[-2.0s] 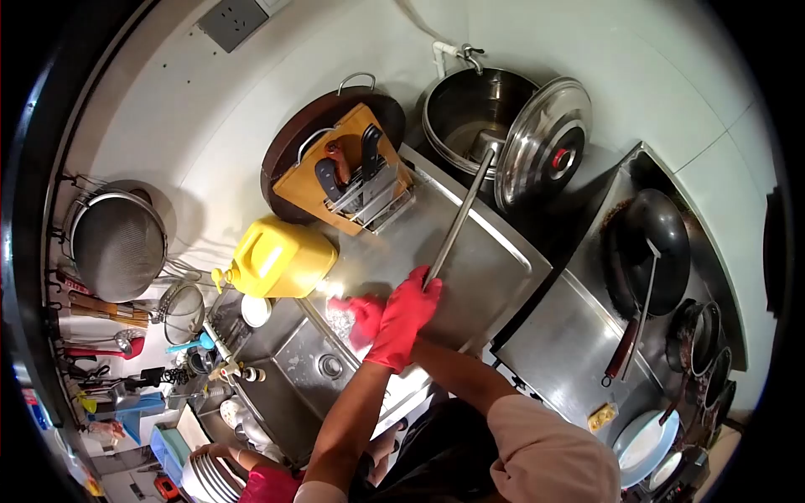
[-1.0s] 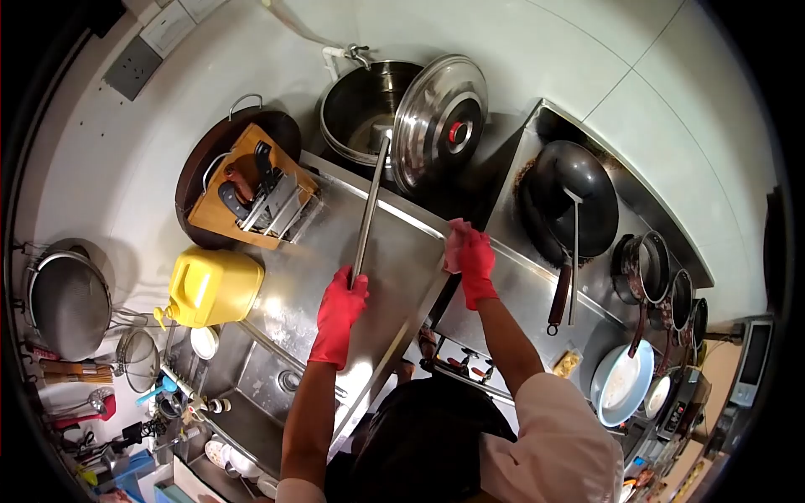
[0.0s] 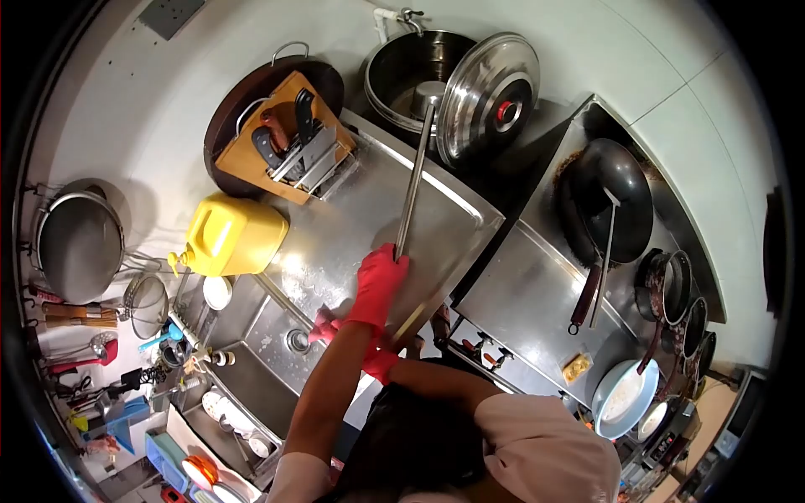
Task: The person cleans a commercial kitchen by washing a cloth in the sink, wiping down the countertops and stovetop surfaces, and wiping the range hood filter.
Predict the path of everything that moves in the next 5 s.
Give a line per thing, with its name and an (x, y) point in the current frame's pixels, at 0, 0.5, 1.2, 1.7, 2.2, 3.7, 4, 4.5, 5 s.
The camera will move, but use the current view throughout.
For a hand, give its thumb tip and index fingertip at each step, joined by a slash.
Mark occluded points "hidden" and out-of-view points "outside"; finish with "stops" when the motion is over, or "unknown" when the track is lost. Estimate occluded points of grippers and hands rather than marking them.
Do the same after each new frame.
pink cleaning cloth: (324, 326) (370, 271) (290, 302) (292, 337) (289, 284) (256, 430) (291, 454) (248, 382) (303, 360)
left hand: (405, 258)/(392, 251) (374, 289)/(362, 273) (292, 417)/(286, 411) (287, 421)/(282, 413) (293, 441)/(287, 433) (298, 477)/(299, 471) (310, 483)/(310, 478) (323, 488)/(322, 483) (267, 424)/(266, 415)
right hand: (338, 341)/(336, 323) (362, 311)/(364, 293) (286, 290)/(283, 285) (278, 320)/(278, 321) (281, 281)/(272, 270) (262, 434)/(250, 432) (301, 456)/(300, 458) (231, 377)/(234, 378) (296, 352)/(296, 350)

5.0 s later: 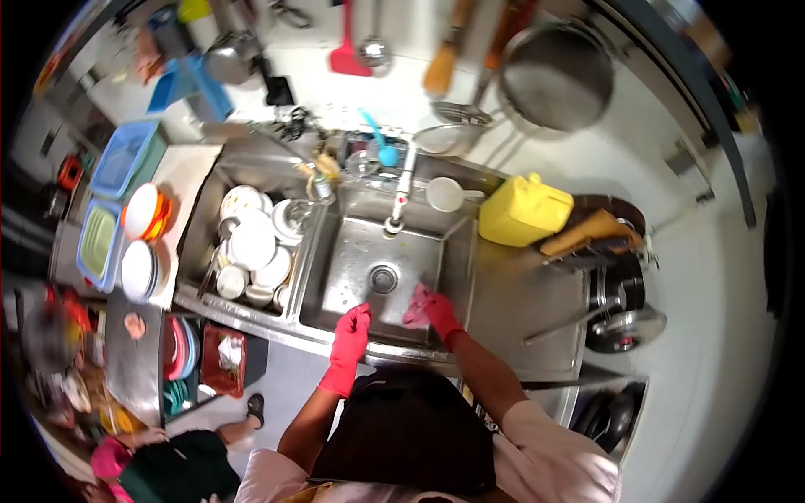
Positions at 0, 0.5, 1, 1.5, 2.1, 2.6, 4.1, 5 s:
pink cleaning cloth: (418, 307) (455, 315) (485, 347) (376, 288) (381, 256) (377, 259) (386, 252) (382, 248)
left hand: (367, 315)/(368, 307) (457, 327)/(447, 306) (480, 344)/(469, 342) (376, 283)/(371, 286) (387, 255)/(376, 248) (354, 253)/(359, 255) (365, 241)/(377, 241) (380, 236)/(380, 231)
right hand: (424, 297)/(424, 296) (465, 323)/(461, 309) (497, 342)/(493, 341) (425, 274)/(426, 275) (407, 238)/(409, 229) (391, 237)/(385, 238) (408, 260)/(404, 260) (387, 228)/(375, 232)

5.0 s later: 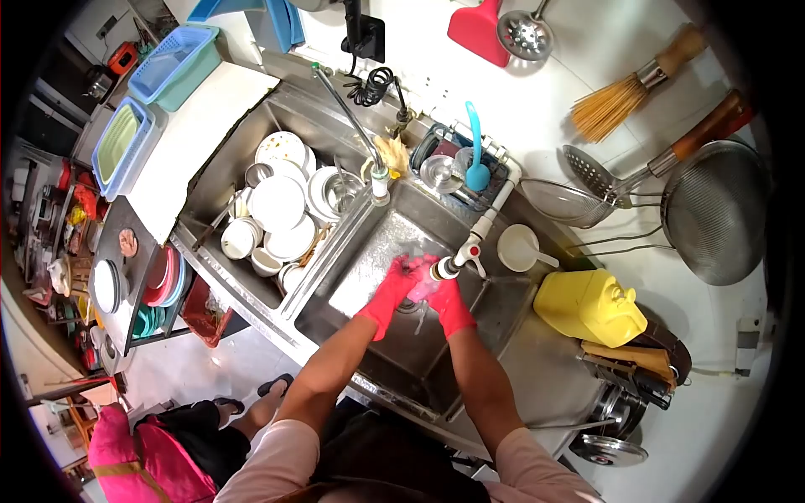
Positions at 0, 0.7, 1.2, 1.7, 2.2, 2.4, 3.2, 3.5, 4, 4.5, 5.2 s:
pink cleaning cloth: (421, 279) (424, 282) (419, 278) (422, 282) (418, 290) (424, 287) (421, 314) (421, 326) (396, 339) (427, 379) outside
left hand: (427, 266)/(428, 257) (429, 290)/(425, 286) (405, 263)/(422, 278) (415, 259)/(436, 270) (428, 301)/(434, 306) (429, 303)/(431, 304) (432, 332)/(430, 334) (425, 328)/(419, 330) (401, 351)/(393, 342) (416, 360)/(429, 349) (510, 491)/(511, 485)
right hand: (437, 258)/(422, 255) (442, 256)/(435, 255) (439, 256)/(422, 253) (413, 274)/(408, 257) (420, 275)/(414, 266) (428, 267)/(415, 260) (411, 288)/(410, 293) (424, 304)/(422, 306) (456, 276)/(467, 276) (472, 346)/(467, 324) outside

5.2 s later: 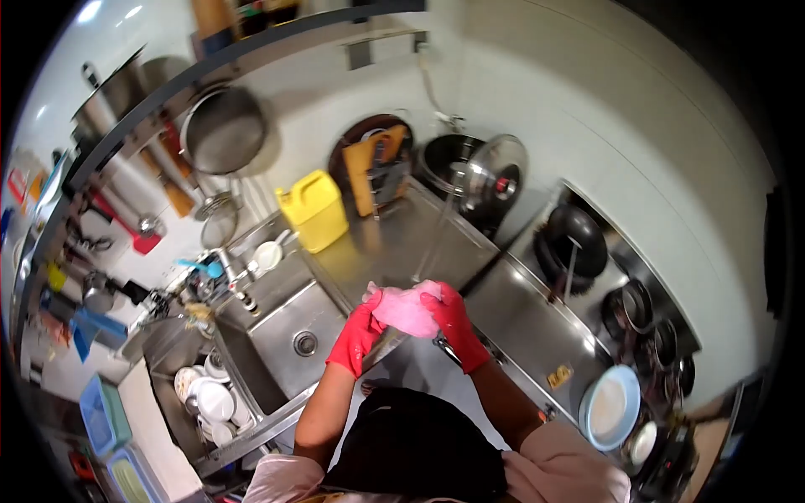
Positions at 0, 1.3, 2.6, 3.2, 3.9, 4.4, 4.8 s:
pink cleaning cloth: (405, 309) (618, 399) (569, 339) (526, 282) (514, 268) (515, 275) (565, 316)
left hand: (375, 291)/(382, 289) (628, 397)/(633, 404) (526, 342)/(522, 337) (531, 296)/(532, 281) (519, 278)/(519, 263) (522, 286)/(521, 269) (568, 331)/(574, 313)
right hand: (425, 298)/(425, 292) (619, 401)/(613, 397) (585, 329)/(569, 324) (566, 352)/(557, 356) (565, 355)/(558, 358) (580, 371)/(572, 375) (562, 379)/(576, 387)

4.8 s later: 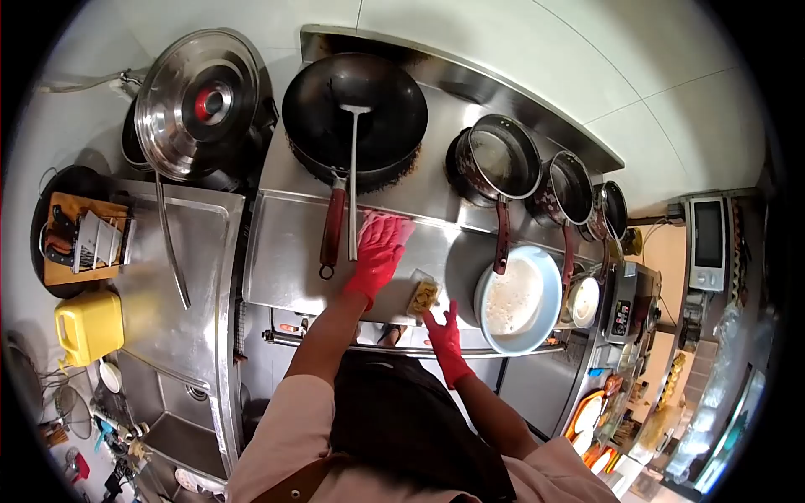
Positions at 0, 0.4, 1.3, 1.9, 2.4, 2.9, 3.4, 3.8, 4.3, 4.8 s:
pink cleaning cloth: (386, 231) (298, 265) (292, 229) (467, 260) (306, 223) (297, 179) (376, 199) (448, 215) (477, 222) (291, 231)
small clear container with yellow contents: (424, 296) (425, 286) (434, 306) (464, 340) (443, 326) (455, 327) (452, 316) (469, 330) (473, 329) (423, 294)
left hand: (402, 248)/(398, 220) (327, 277)/(321, 256) (317, 235)/(297, 218) (474, 282)/(479, 260) (318, 227)/(311, 212) (312, 180)/(303, 161) (395, 213)/(402, 199) (449, 228)/(456, 213) (475, 229)/(484, 218) (306, 250)/(300, 229)
right hand: (425, 314)/(455, 303) (415, 301)/(454, 282) (423, 322)/(462, 290) (452, 353)/(491, 325) (433, 344)/(468, 314) (445, 340)/(475, 314) (440, 335)/(472, 304) (461, 345)/(492, 316) (464, 343)/(496, 315) (416, 310)/(447, 277)

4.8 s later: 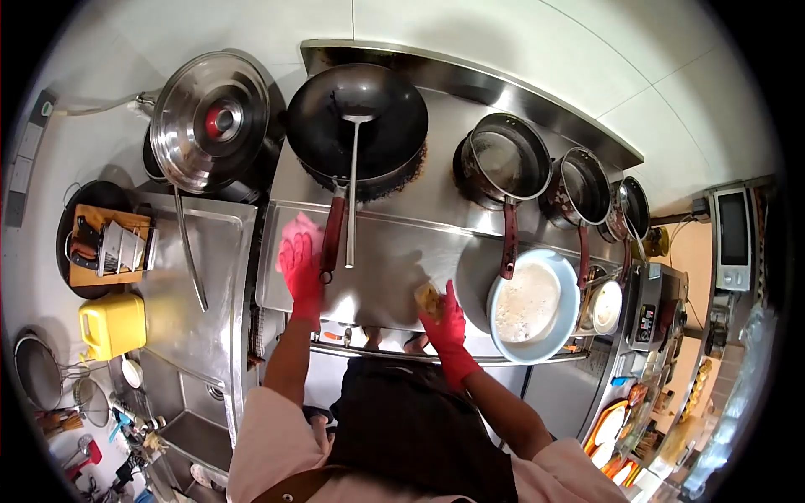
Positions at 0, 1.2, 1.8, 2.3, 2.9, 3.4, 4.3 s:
pink cleaning cloth: (299, 239) (391, 337) (470, 332) (457, 324) (323, 278) (394, 374) hidden
small clear container with yellow contents: (429, 299) (328, 277) (339, 281) (332, 272) (329, 381) (356, 458) outside
left hand: (314, 257)/(307, 237) (434, 335)/(433, 314) (437, 315)/(439, 306) (353, 276)/(314, 276) (345, 382)/(316, 384) (373, 457)/(346, 466) outside
right hand: (421, 316)/(452, 282) (339, 300)/(346, 267) (443, 323)/(445, 306) (436, 308)/(435, 293) (315, 266)/(310, 255) (380, 321)/(379, 319) outside

